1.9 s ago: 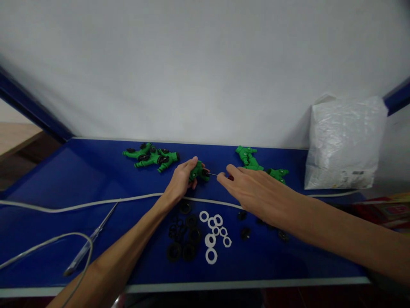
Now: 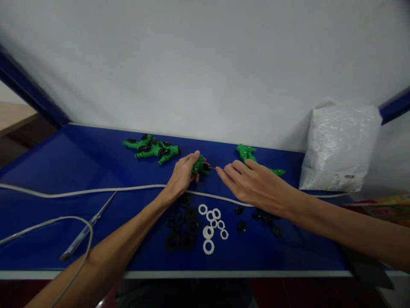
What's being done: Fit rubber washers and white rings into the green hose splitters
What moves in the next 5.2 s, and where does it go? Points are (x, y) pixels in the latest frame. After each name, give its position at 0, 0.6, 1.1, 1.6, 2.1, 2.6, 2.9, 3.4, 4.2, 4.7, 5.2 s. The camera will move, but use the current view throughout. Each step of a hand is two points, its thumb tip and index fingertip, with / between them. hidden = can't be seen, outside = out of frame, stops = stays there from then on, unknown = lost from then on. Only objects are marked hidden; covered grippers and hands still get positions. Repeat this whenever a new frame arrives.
screwdriver with red and blue handle: (223, 170) (226, 171) (230, 175) (232, 186) (238, 193) (233, 188) (233, 187) (230, 183) hidden hidden hidden
black plastic valve knob: (239, 210) (239, 210) (239, 210) (239, 210) (240, 211) (227, 186) (212, 165) (215, 164) (216, 160) stops
left hand: (200, 151)/(207, 161) (203, 152)/(208, 162) (203, 153)/(209, 162) (198, 149)/(206, 158) (196, 150)/(207, 159) (199, 152)/(208, 159) (196, 155)/(205, 156) (217, 166)/(213, 167) stops
right hand: (234, 175)/(222, 172) (236, 175)/(219, 172) (227, 176)/(218, 174) (232, 188)/(231, 192) (242, 213)/(233, 206) (224, 190)/(220, 184) (212, 166)/(212, 163) (218, 163)/(213, 160) (220, 163)/(217, 163) (219, 165)/(219, 167) (218, 165)/(220, 166)

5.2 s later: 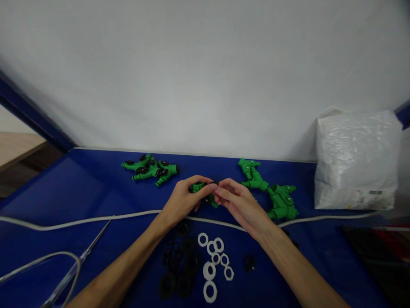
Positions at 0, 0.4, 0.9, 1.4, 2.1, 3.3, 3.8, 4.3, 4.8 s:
black plastic valve knob: (216, 184) (213, 182) (218, 184) (212, 188) (209, 192) (211, 189) (215, 187) (207, 191) (208, 189)
left hand: (216, 186)/(214, 186) (215, 183)/(214, 188) (197, 173)/(206, 174) (208, 174)/(209, 168) (206, 172)/(211, 175) (207, 172)/(214, 180) (207, 171)/(214, 179) (207, 173)/(214, 179) (205, 174)/(213, 176)
right hand: (217, 189)/(219, 189) (214, 190)/(213, 180) (217, 187)/(218, 182) (213, 195)/(212, 188) (208, 198)/(210, 193) (210, 191)/(210, 188) (219, 182)/(208, 191) (208, 194)/(204, 186) (209, 197)/(204, 186)

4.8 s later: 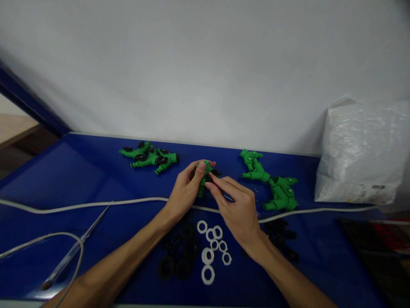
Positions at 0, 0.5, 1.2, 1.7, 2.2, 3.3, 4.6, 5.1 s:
green Y-shaped hose splitter: (204, 176) (204, 175) (208, 172) (194, 161) (200, 166) (203, 177) (208, 175) (199, 172)
screwdriver with red and blue handle: hidden hidden hidden (247, 211) (247, 211) hidden hidden (238, 205)
black plastic valve knob: (209, 178) (208, 181) hidden hidden (196, 190) (208, 178) (205, 183) (193, 174)
left hand: (206, 162)/(214, 165) (209, 163)/(214, 163) (221, 175)/(215, 161) (202, 160)/(198, 152) (204, 164)/(204, 150) (205, 171)/(210, 161) (211, 175)/(214, 161) (197, 160)/(209, 159)
right hand: (209, 185)/(205, 175) (208, 187)/(201, 178) (211, 186)/(207, 192) (202, 193)/(197, 189) (203, 202)/(193, 203) (213, 183)/(210, 178) (208, 184)/(213, 182) (241, 201)/(241, 198)

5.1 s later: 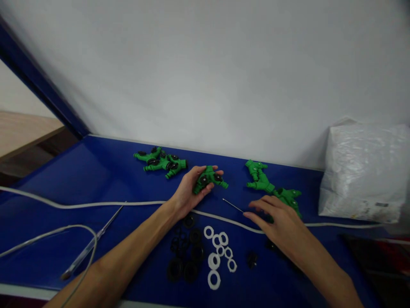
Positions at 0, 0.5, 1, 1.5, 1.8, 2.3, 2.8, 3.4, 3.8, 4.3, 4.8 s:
screwdriver with red and blue handle: (244, 213) (253, 204) (242, 202) (240, 199) (239, 201) (235, 199) (221, 192) (223, 193) (224, 192) (224, 193) (223, 198)
left hand: (207, 167)/(219, 168) (211, 165)/(218, 169) (212, 165)/(221, 171) (213, 166)/(222, 172) (213, 166)/(222, 173) (212, 166)/(221, 172) (214, 169)/(219, 177) (209, 170)/(219, 174) stops
right hand: (247, 209)/(247, 206) (253, 208)/(248, 204) (243, 205)/(235, 198) (243, 205)/(234, 196) (246, 208)/(235, 196) (243, 204)/(232, 196) (237, 195)/(222, 189) (245, 198)/(223, 192) (234, 192)/(229, 193) (236, 192)/(228, 194) (229, 199)/(229, 203)

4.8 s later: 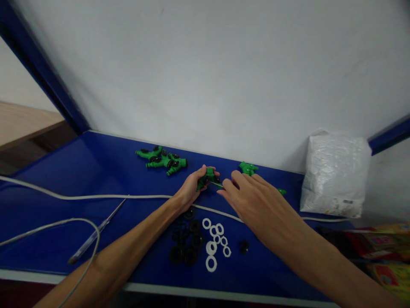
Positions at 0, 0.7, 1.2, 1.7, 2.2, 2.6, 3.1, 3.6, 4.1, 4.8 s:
left hand: (209, 165)/(216, 169) (211, 171)/(212, 178) (210, 169)/(212, 178) (209, 167)/(216, 173) (210, 166)/(217, 171) (207, 165)/(214, 169) (203, 162)/(212, 166) (207, 164)/(214, 168) (207, 165)/(213, 167) (208, 165)/(216, 170)
right hand: (227, 190)/(228, 194) (224, 191)/(212, 191) (220, 194)/(210, 188) (234, 192)/(219, 187) (243, 210)/(226, 202) (240, 206)/(222, 193) (227, 195)/(222, 191) (235, 199)/(221, 196) (225, 195)/(223, 200) (244, 207)/(227, 196)

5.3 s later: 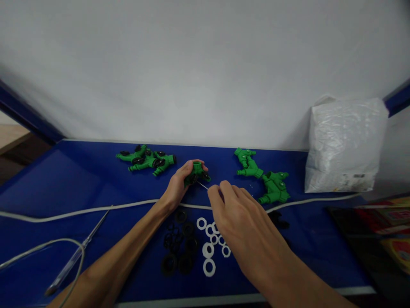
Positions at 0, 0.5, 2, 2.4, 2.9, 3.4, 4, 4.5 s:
screwdriver with red and blue handle: (213, 192) (216, 192) (214, 182) (213, 181) (211, 186) (203, 184) (210, 190) (220, 194)
right hand: (231, 207)/(212, 204) (215, 189)/(217, 203) (234, 192)/(217, 194) (230, 196)/(209, 189) (225, 204)/(204, 190) (225, 203)/(205, 205) (230, 202)/(209, 203) (223, 201)/(217, 200)

